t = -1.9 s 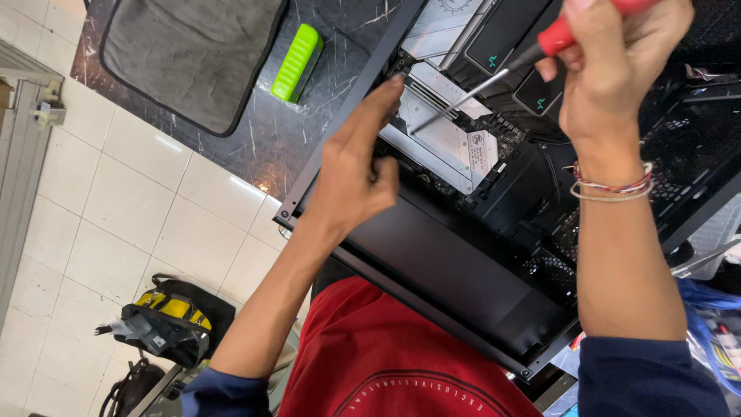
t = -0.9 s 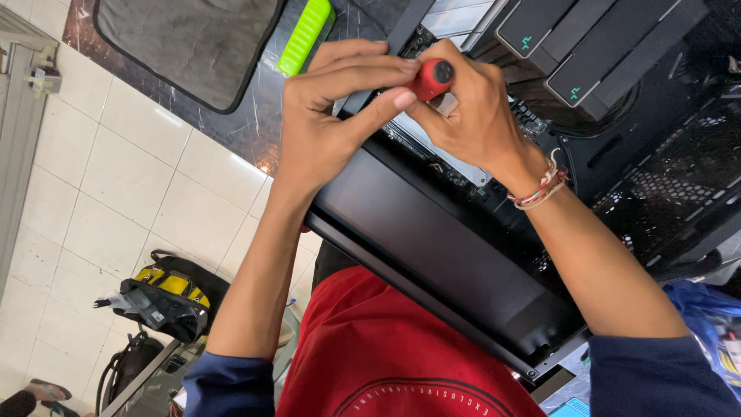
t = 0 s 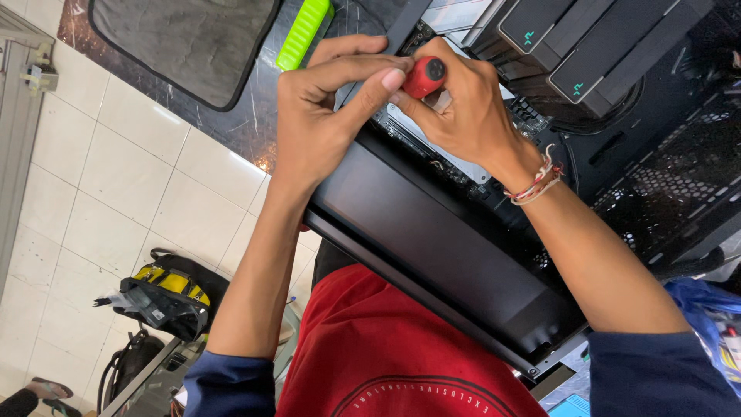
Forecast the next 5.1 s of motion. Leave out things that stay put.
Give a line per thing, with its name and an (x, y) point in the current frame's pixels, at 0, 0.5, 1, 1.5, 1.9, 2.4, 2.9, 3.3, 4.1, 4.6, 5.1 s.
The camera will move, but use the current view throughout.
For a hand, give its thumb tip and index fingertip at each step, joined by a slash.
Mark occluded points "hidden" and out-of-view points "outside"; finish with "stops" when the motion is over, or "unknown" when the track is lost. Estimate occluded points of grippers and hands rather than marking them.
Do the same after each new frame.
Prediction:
red-handled screwdriver: (421, 78) (420, 80) (390, 92) (377, 118) (382, 104) (385, 109) (385, 109) (388, 115) (397, 105) (373, 116) (375, 118)
left hand: (395, 76)/(405, 67) (395, 76)/(405, 67) (417, 93)/(407, 72) (395, 125)/(391, 99) (401, 132)/(399, 118) (403, 116)/(381, 111) (383, 112)/(396, 101) (373, 119)/(404, 109) (386, 111)/(403, 104) (394, 117)/(385, 100) (388, 122)/(388, 115)
right hand: (387, 90)/(417, 79) (387, 92)/(415, 79) (401, 103)/(407, 87) (395, 124)/(370, 93) (397, 124)/(381, 85) (388, 133)/(402, 92) (392, 130)/(386, 75) (389, 133)/(380, 79) (379, 129)/(404, 85) (386, 137)/(372, 92) (385, 138)/(372, 91)

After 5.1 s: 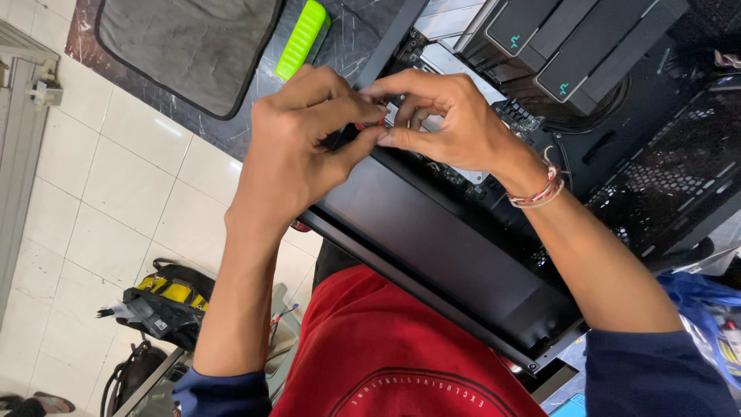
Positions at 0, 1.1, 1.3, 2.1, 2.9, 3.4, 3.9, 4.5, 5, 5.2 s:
red-handled screwdriver: (369, 120) (493, 75) (518, 122) (303, 93) outside outside outside (363, 114) (524, 265) (531, 274)
small black screw: hidden hidden hidden hidden hidden hidden outside outside (490, 127) (485, 150)
left hand: (382, 123)/(381, 116) (391, 98)/(394, 98) (399, 102)/(429, 71) outside outside outside outside outside (481, 132)/(494, 129) (480, 156)/(491, 154)
right hand: (380, 139)/(367, 95) (498, 56)/(507, 27) (572, 185)/(576, 172) (273, 155)/(310, 75) outside outside outside (353, 127)/(351, 106) (527, 278)/(505, 246) (535, 289)/(514, 259)

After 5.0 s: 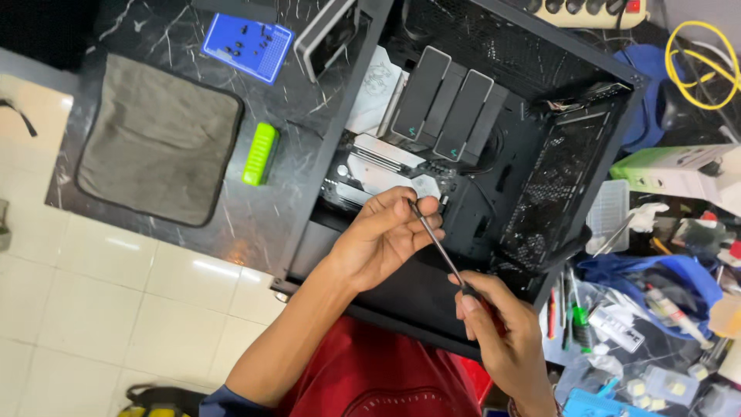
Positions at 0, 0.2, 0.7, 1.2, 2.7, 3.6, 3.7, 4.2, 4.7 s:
red-handled screwdriver: (465, 288) (475, 293) (465, 274) (474, 269) (479, 276) (478, 277) (480, 276) (478, 223) (434, 186)
small black screw: (411, 202) (415, 215) (399, 199) (413, 196) (405, 210) (406, 212) (407, 213) (390, 171) (360, 156)
left hand: (406, 206)/(414, 202) (413, 220)/(419, 216) (397, 204)/(403, 198) (410, 201)/(417, 194) (403, 220)/(408, 195) (408, 216)/(416, 211) (400, 214)/(412, 197) (285, 137)/(289, 119) (284, 129)/(296, 120)
right hand: (469, 297)/(449, 278) (480, 304)/(461, 286) (470, 282)/(451, 269) (476, 276)/(459, 263) (483, 285)/(466, 268) (481, 285)/(464, 266) (484, 285)/(468, 267) (493, 244)/(474, 215) (450, 203)/(436, 184)

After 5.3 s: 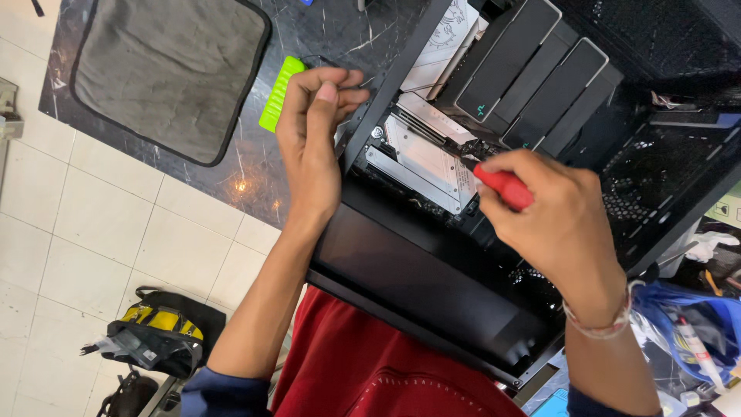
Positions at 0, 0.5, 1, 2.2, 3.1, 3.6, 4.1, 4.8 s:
red-handled screwdriver: (479, 170) (457, 121) (458, 97) (454, 84) (442, 82) (438, 83) stops
left hand: (327, 88)/(343, 80) (423, 86)/(424, 72) (481, 112)/(475, 60) (463, 108)/(464, 77) (451, 107)/(449, 81) (448, 107)/(444, 85) stops
right hand: (487, 186)/(487, 170) (449, 129)/(474, 111) (455, 103)/(474, 57) (437, 92)/(459, 78) (428, 92)/(447, 76) (432, 93)/(453, 84) stops

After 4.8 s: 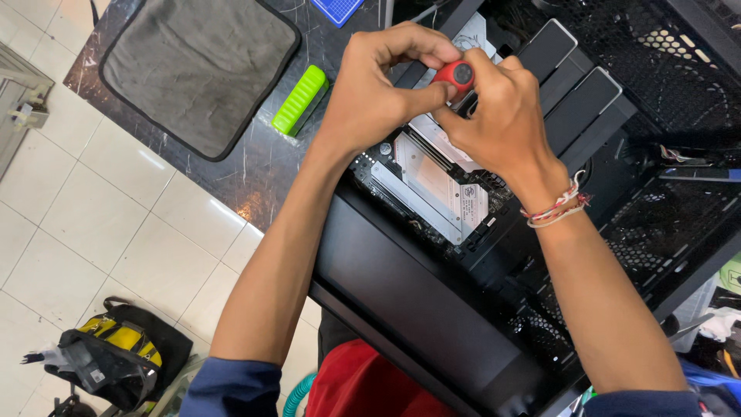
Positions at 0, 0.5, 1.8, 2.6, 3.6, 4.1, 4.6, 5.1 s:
left hand: (455, 89)/(459, 68) (467, 95)/(458, 63) (484, 89)/(454, 60) (488, 84)/(446, 58) (473, 82)/(472, 49) (473, 82)/(472, 49) (467, 81)/(471, 50) (473, 96)/(464, 61)
right hand: (442, 99)/(460, 89) (445, 98)/(460, 86) (454, 101)/(473, 91) (445, 94)/(449, 67) (455, 89)/(452, 74) (454, 89)/(453, 76) (452, 89)/(449, 71) (458, 92)/(470, 83)

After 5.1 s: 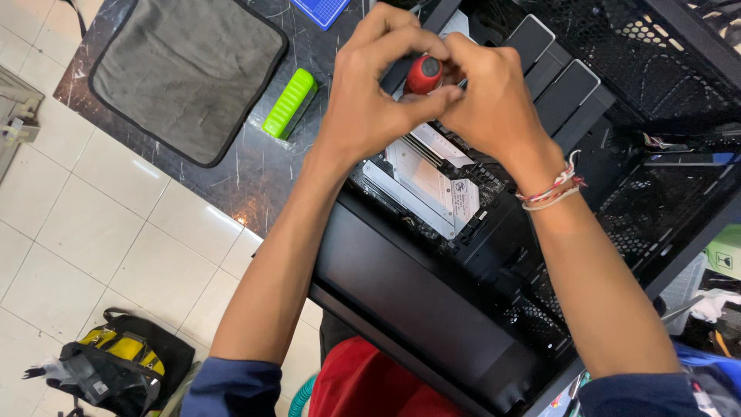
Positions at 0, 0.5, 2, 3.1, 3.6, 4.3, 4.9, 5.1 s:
left hand: (454, 94)/(444, 60) (467, 91)/(445, 63) (457, 75)/(448, 58) (378, 16)/(404, 8) (441, 71)/(426, 49) (457, 83)/(450, 67) (456, 83)/(434, 63) (443, 79)/(441, 57)
right hand: (442, 90)/(453, 81) (436, 85)/(447, 79) (422, 92)/(429, 64) (409, 87)/(455, 53) (394, 82)/(459, 48) (434, 92)/(439, 60) (418, 99)/(426, 81) (422, 97)/(426, 76)

